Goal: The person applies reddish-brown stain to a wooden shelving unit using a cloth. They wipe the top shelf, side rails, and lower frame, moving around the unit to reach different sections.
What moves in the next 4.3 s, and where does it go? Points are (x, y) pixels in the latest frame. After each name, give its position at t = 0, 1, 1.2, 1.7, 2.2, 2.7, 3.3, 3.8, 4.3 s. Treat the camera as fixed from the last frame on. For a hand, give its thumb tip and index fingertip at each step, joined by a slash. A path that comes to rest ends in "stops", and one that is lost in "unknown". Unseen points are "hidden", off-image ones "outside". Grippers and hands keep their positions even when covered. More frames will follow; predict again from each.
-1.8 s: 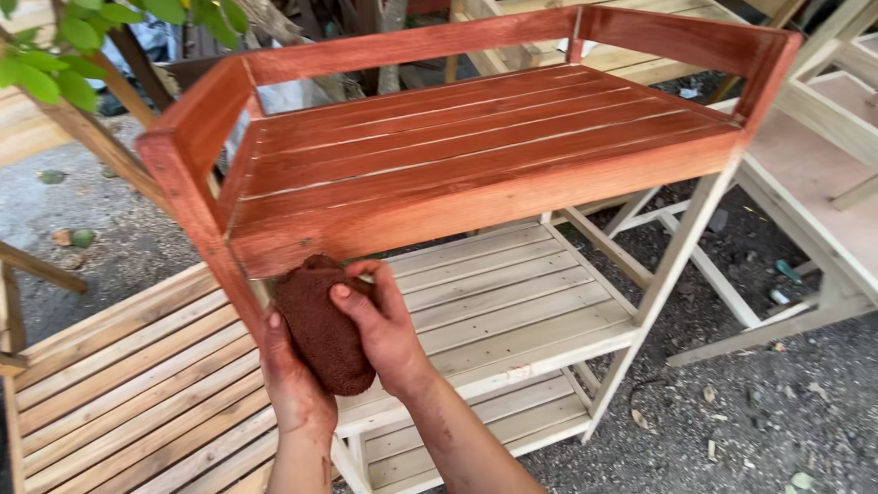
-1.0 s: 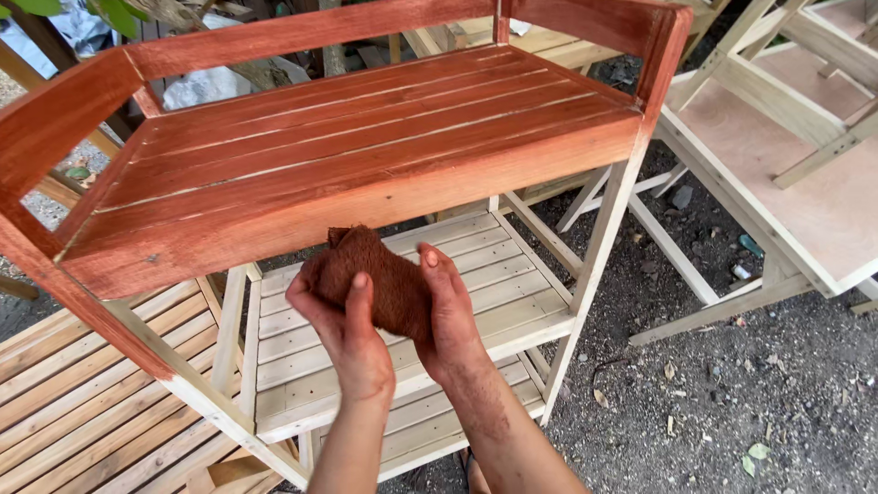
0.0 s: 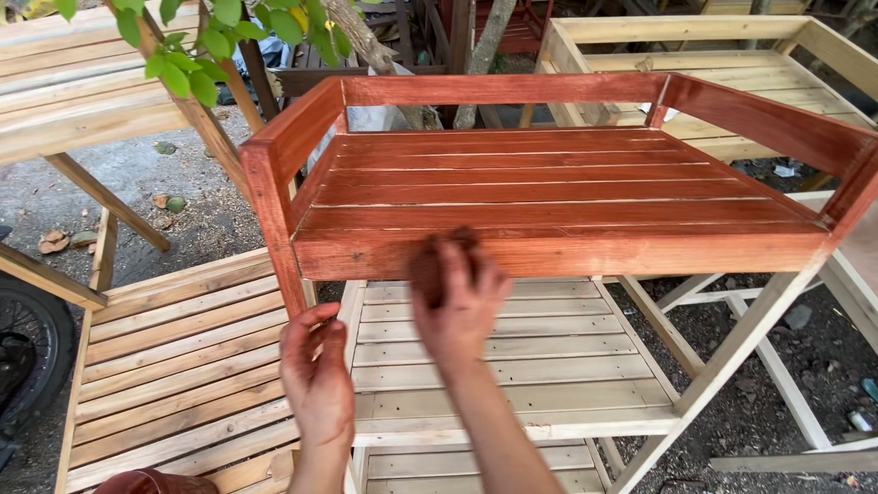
brown stained cloth: (442, 266) (433, 389) (260, 389) (289, 353) (499, 360) (792, 376) (460, 386) (805, 410) outside
left hand: (340, 329)/(333, 312) (279, 449)/(266, 434) (203, 472)/(193, 457) (224, 415)/(211, 403) (311, 420)/(301, 403) (471, 437)/(467, 421) (462, 462)/(465, 457) (556, 478)/(561, 471) outside/(776, 462)
right hand: (414, 285)/(441, 240) (409, 391)/(454, 377) (229, 406)/(238, 382) (295, 363)/(280, 335) (502, 374)/(520, 331) (782, 367)/(877, 364) (437, 424)/(436, 396) (811, 415)/(868, 403) outside

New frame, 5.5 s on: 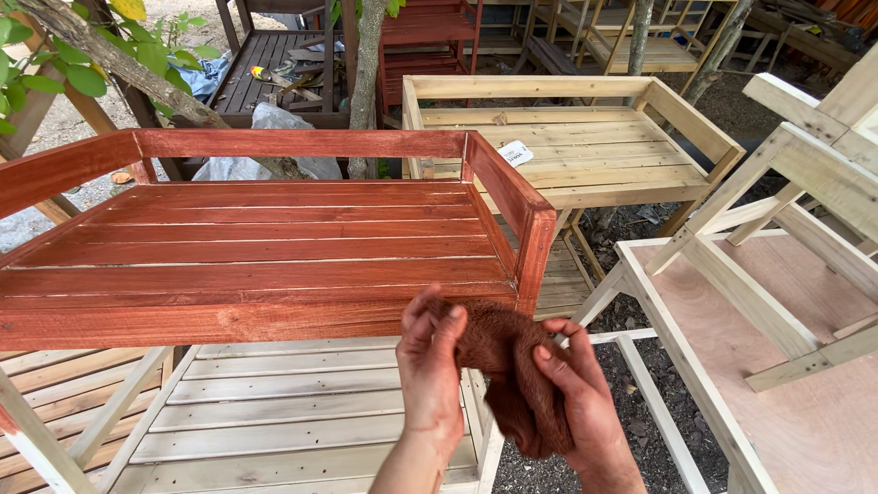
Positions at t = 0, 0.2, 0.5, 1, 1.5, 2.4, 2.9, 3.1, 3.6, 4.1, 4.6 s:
brown stained cloth: (510, 368) (511, 387) (512, 381) (513, 385) (494, 370) (544, 223) (506, 190) (507, 235) (495, 340) (527, 172) (503, 334)
left hand: (459, 314)/(459, 314) (473, 279)/(472, 278) (505, 263)/(492, 266) (499, 283)/(496, 278) (492, 284)/(490, 281) (510, 263)/(502, 263) (448, 286)/(442, 268) (440, 306)/(434, 288) (457, 354)/(452, 329) (440, 379)/(437, 351) (441, 399)/(436, 377)
right hand: (545, 346)/(543, 325) (539, 352)/(519, 336) (549, 347)/(525, 336) (547, 346)/(521, 343) (516, 326)/(493, 321) (534, 221)/(571, 183) (484, 210)/(504, 172) (486, 247)/(504, 217) (474, 348)/(494, 325) (513, 183)/(537, 157) (486, 339)/(507, 319)

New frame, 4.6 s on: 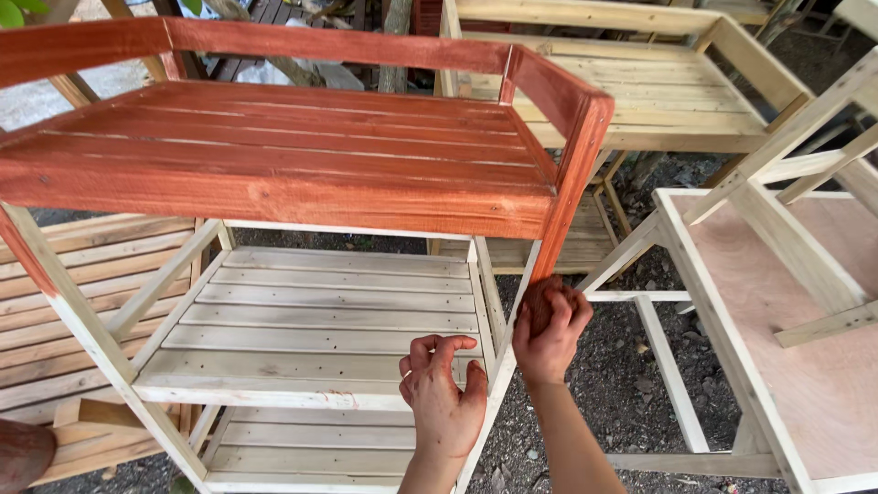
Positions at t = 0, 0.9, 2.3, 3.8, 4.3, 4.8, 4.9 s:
brown stained cloth: (546, 305) (544, 350) (504, 341) (458, 434) (447, 464) (460, 398) (461, 397)
left hand: (475, 369)/(472, 345) (480, 415)/(472, 390) (444, 423)/(442, 408) (421, 448)/(422, 437) stops
right hand: (526, 309)/(553, 290) (530, 350)/(561, 339) (486, 338)/(504, 330) (445, 434)/(457, 431) (436, 462)/(448, 456) (454, 397)/(463, 396) (456, 395)/(463, 396)

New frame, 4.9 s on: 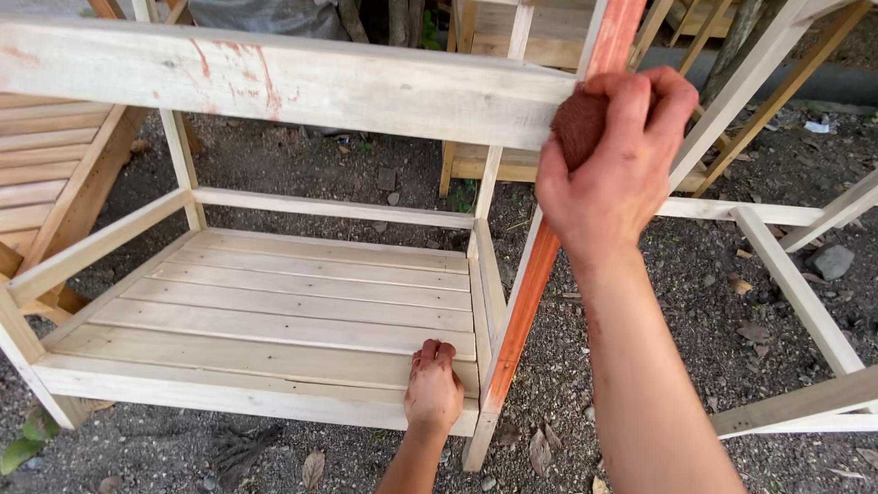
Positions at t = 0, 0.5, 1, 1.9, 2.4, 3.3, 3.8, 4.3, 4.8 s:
brown stained cloth: (587, 123) (511, 373) (489, 433) (472, 453) (479, 484) (445, 490) (438, 490) outside outside
left hand: (451, 368)/(456, 343) (444, 371)/(459, 348) (448, 387)/(454, 365) (445, 393)/(446, 366) (446, 386)/(450, 356) (405, 433)/(409, 469) (412, 400)/(419, 405) (482, 432)/(465, 405) (470, 442)/(463, 399)
right hand: (565, 142)/(602, 91) (487, 379)/(513, 360) (469, 430)/(493, 415) (458, 455)/(476, 431) (469, 488)/(486, 457) (455, 467)/(450, 453) (448, 476)/(423, 466) (469, 461)/(451, 460) (469, 456)/(444, 467)

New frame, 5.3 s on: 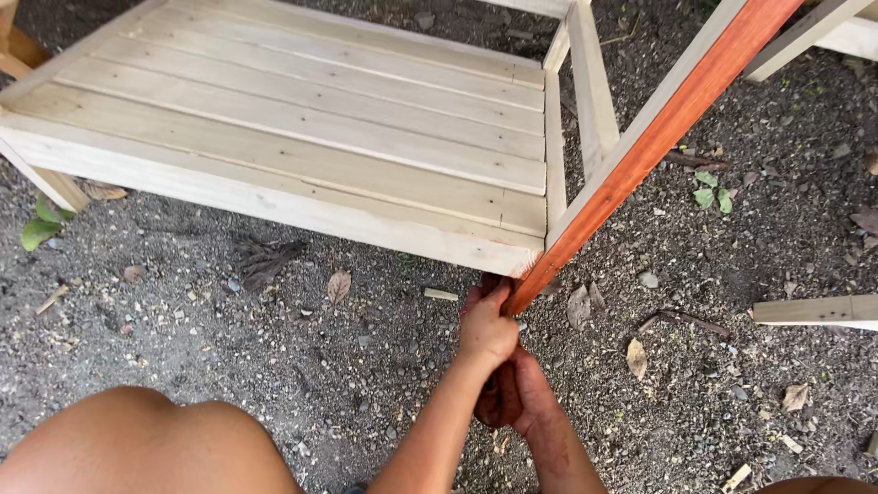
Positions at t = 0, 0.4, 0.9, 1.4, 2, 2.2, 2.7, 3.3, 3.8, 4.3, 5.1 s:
brown stained cloth: (497, 390) (503, 378) (490, 385) (484, 376) (541, 358) (573, 288) hidden outside hidden (688, 105) (534, 27)
left hand: (510, 313)/(515, 270) (504, 286)/(485, 262) (520, 295)/(519, 262) (477, 261)/(480, 275) (522, 308)/(514, 276) (511, 238)/(506, 218) outside unknown
right hand: (498, 338)/(475, 345) (497, 352)/(487, 333) (489, 329)/(478, 314) (474, 344)/(467, 320) (545, 348)/(520, 303) (620, 301)/(601, 226) unknown

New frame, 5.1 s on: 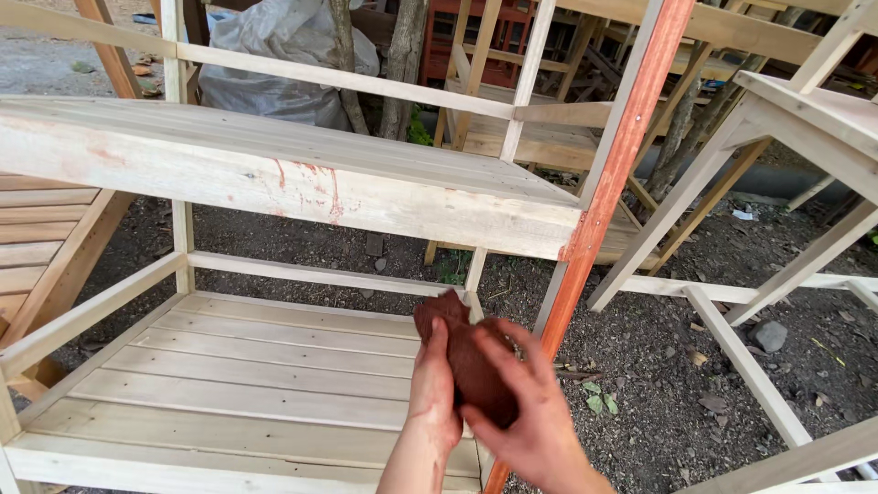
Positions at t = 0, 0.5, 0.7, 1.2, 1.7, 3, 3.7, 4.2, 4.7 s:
brown stained cloth: (473, 364) (562, 342) (564, 335) (545, 346) (562, 340) (526, 426) (565, 335) (564, 337) (511, 436)
left hand: (435, 315)/(463, 309) (569, 288)/(551, 271) (570, 277)/(545, 276) (557, 284)/(535, 285) (572, 283)/(555, 278) (534, 377)/(524, 357) (572, 289)/(558, 269) (574, 289)/(559, 269) (525, 421)/(513, 374)
right hand: (469, 415)/(477, 337) (600, 357)/(602, 313) (593, 350)/(588, 308) (583, 299)/(562, 294) (585, 299)/(565, 290) (581, 287)/(566, 280) (581, 283)/(566, 274) (580, 280)/(566, 271) (582, 282)/(568, 278)

